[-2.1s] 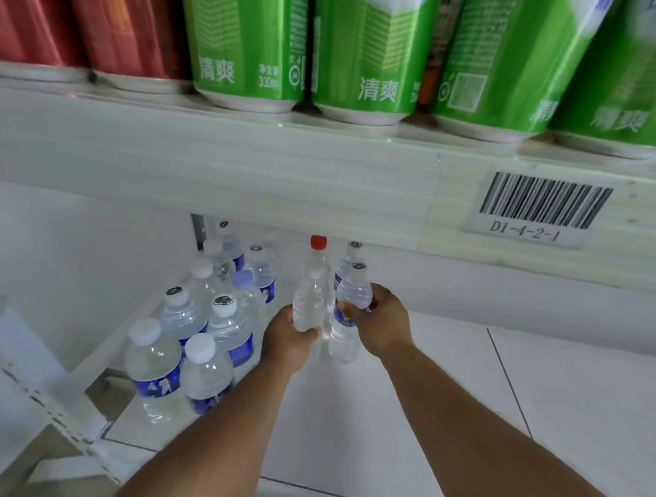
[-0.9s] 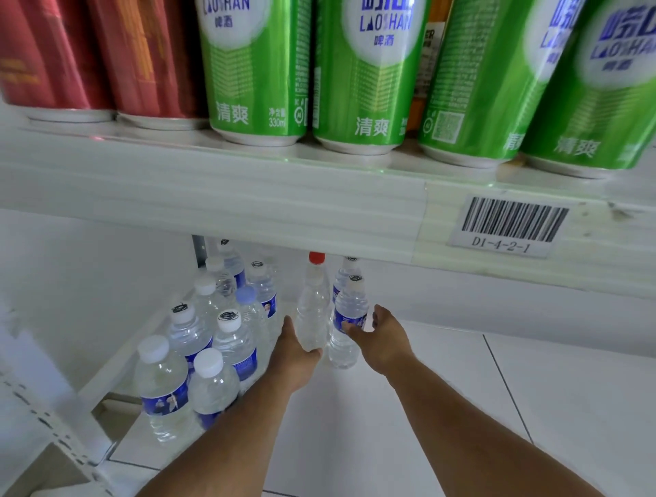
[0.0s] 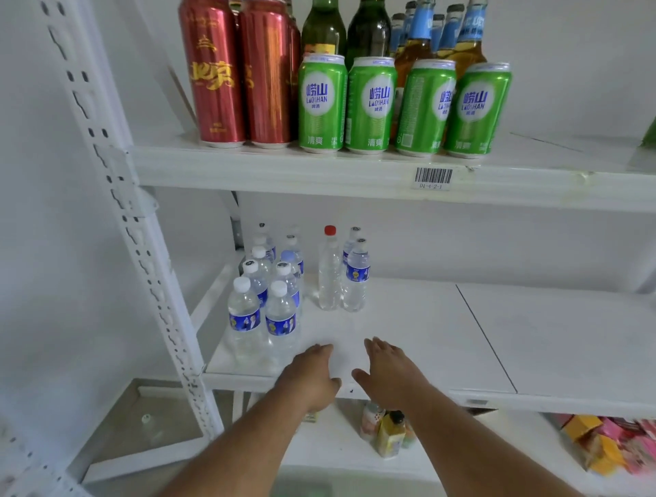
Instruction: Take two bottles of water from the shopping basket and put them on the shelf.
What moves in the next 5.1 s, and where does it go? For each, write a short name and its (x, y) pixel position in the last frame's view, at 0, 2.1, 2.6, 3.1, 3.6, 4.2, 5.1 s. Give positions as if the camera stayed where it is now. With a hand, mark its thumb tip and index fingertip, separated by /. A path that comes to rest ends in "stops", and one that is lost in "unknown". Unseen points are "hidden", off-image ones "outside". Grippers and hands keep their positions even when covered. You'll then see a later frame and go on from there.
clear bottle with black cap: hidden outside outside outside outside (252, 496) (343, 415)
clear bottle with lime-green cap: hidden outside outside outside outside (309, 493) (413, 402)
left hand: (340, 375)/(329, 339) outside outside outside outside outside (355, 466)/(339, 429)
right hand: (354, 366)/(368, 338) outside outside outside outside (300, 470)/(317, 457) (400, 378)/(414, 363)

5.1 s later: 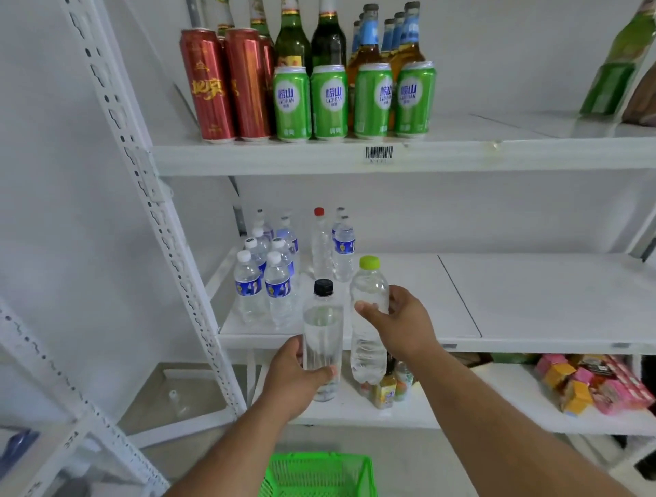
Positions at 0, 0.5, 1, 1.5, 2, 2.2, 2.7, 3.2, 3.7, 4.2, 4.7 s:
clear bottle with black cap: (323, 340) (318, 304) (318, 284) (324, 271) (322, 263) stops
clear bottle with lime-green cap: (369, 321) (358, 283) (351, 268) (353, 258) (349, 257) stops
left hand: (332, 374)/(320, 350) (330, 326)/(314, 307) (328, 303)/(312, 287) (336, 290)/(319, 275) (332, 280)/(317, 268) (332, 280)/(317, 267) (330, 279)/(315, 264) (330, 281)/(315, 267) (330, 284)/(308, 270) (333, 310)/(329, 285) (404, 373)/(404, 341)
right hand: (358, 303)/(371, 295) (350, 268)/(361, 266) (345, 256)/(353, 255) (346, 253)/(353, 249) (345, 256)/(349, 249) (344, 254)/(347, 247) (343, 256)/(348, 243) (346, 265)/(351, 250) (346, 268)/(352, 252) (346, 304)/(363, 287) (416, 376)/(440, 352)

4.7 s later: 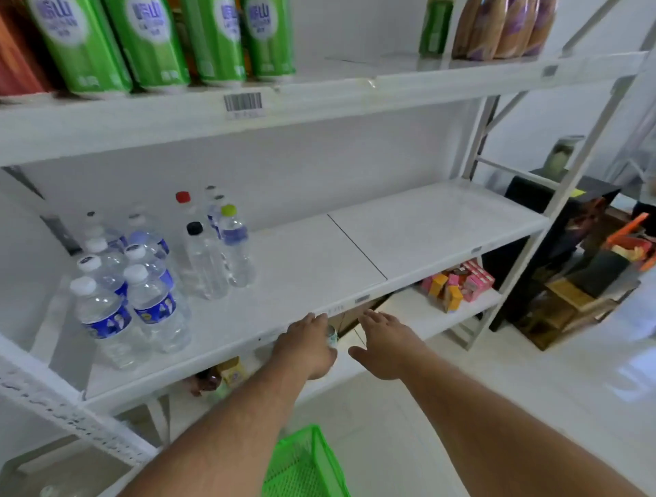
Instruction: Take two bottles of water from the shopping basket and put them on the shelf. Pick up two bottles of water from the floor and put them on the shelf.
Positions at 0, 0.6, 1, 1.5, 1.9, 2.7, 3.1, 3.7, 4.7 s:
clear ribbed bottle with white cap: hidden (492, 442) (492, 442) (492, 442) (492, 442) (492, 442) (492, 442) (487, 454) (530, 347)
water bottle with red cap and red label: hidden (497, 425) (497, 425) (497, 425) (497, 425) (497, 425) (497, 425) (492, 436) (542, 305)
left hand: (336, 347)/(325, 313) (568, 458)/(537, 406) (569, 425)/(542, 388) (558, 350)/(530, 328) (548, 334)/(513, 324) (509, 426)/(489, 434) (501, 440)/(486, 450) (497, 450)/(490, 458) (552, 350)/(538, 349)
right hand: (348, 344)/(361, 310) (611, 482)/(613, 454) (622, 449)/(622, 429) (610, 363)/(609, 350) (588, 331)/(582, 322) (507, 408)/(504, 407) (498, 423)/(491, 418) (480, 434)/(483, 430) (536, 301)/(523, 296)

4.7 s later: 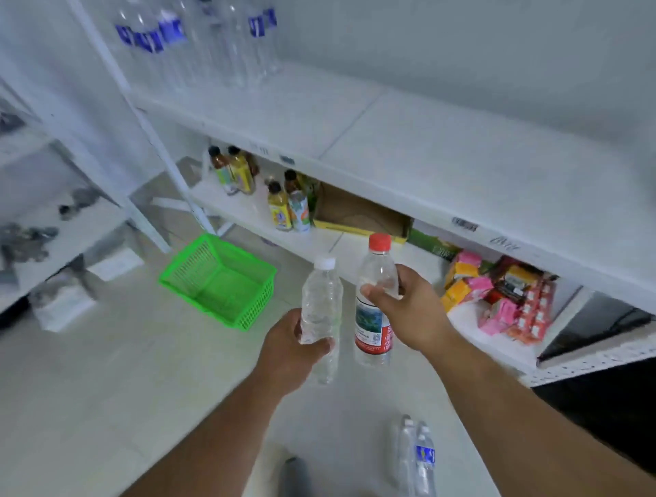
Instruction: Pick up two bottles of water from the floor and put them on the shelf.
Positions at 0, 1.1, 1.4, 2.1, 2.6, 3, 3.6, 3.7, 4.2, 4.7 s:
clear ribbed bottle with white cap: (322, 320) (51, 176) (89, 135) (129, 50) (147, 37) (177, 39) (189, 42) stops
water bottle with red cap and red label: (375, 300) (132, 119) (148, 93) (184, 41) (190, 35) (215, 46) (221, 53) (224, 57) (232, 63) (233, 62)
left hand: (331, 344)/(319, 325) (87, 201)/(63, 176) (113, 159)/(101, 135) (148, 77)/(137, 55) (161, 60)/(158, 44) (188, 62)/(189, 50) (202, 66)/(201, 49) (204, 67)/(204, 51) stops
right hand: (367, 285)/(375, 275) (72, 78)/(93, 63) (106, 57)/(119, 47) (154, 7)/(170, 3) (168, 9)/outside (188, 18)/(203, 13) (196, 31)/(203, 17) (197, 34)/(208, 23) (204, 37)/(218, 25) (207, 45)/(211, 19)

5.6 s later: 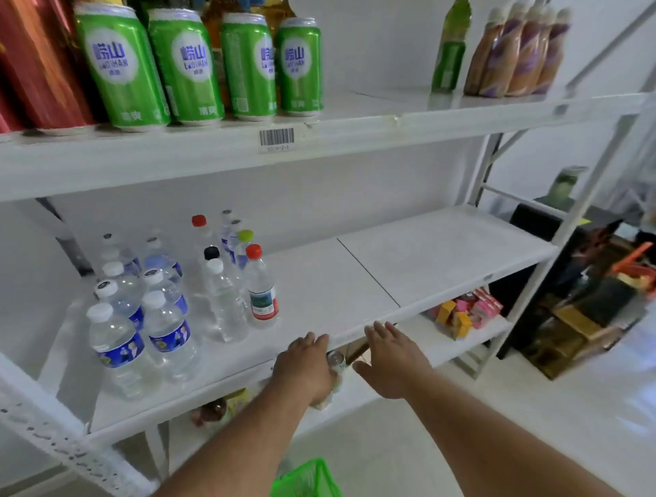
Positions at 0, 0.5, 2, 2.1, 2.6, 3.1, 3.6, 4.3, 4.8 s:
clear ribbed bottle with white cap: hidden hidden (522, 445) (522, 445) (522, 445) (522, 445) (514, 455) (538, 429) (624, 370)
blue-label water bottle: hidden hidden (528, 437) (528, 437) (528, 437) (528, 437) (523, 441) (537, 398) (645, 309)
left hand: (336, 366)/(327, 330) (528, 428)/(507, 386) (579, 331)/(552, 319) (575, 329)/(545, 319) (587, 355)/(555, 356) (548, 423)/(534, 436) (530, 452)/(517, 467) (555, 427)/(546, 429) (654, 374)/(647, 373)
right hand: (353, 355)/(369, 319) (562, 435)/(581, 411) (611, 332)/(606, 321) (603, 328)/(595, 318) (596, 335)/(582, 329) (540, 405)/(534, 398) (514, 439)/(520, 440) (529, 395)/(523, 395) (629, 314)/(618, 308)

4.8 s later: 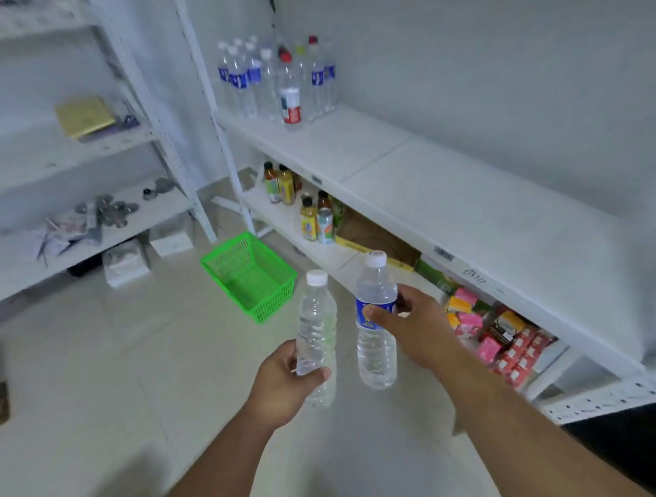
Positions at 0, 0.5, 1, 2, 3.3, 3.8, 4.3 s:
clear ribbed bottle with white cap: (317, 338) (217, 261) (211, 193) (183, 107) (253, 98) (264, 103) (267, 107)
blue-label water bottle: (376, 320) (245, 230) (235, 155) (178, 65) (237, 64) (247, 72) (249, 72)
left hand: (325, 376)/(319, 361) (222, 297)/(216, 275) (217, 217)/(211, 203) (177, 120)/(182, 108) (242, 104)/(247, 95) (254, 110)/(259, 101) (257, 113)/(264, 103)
right hand: (369, 311)/(374, 299) (245, 212)/(251, 194) (235, 152)/(235, 136) (190, 67)/(197, 59) (246, 72)/(253, 64) (253, 81)/(261, 72) (256, 85)/(259, 72)

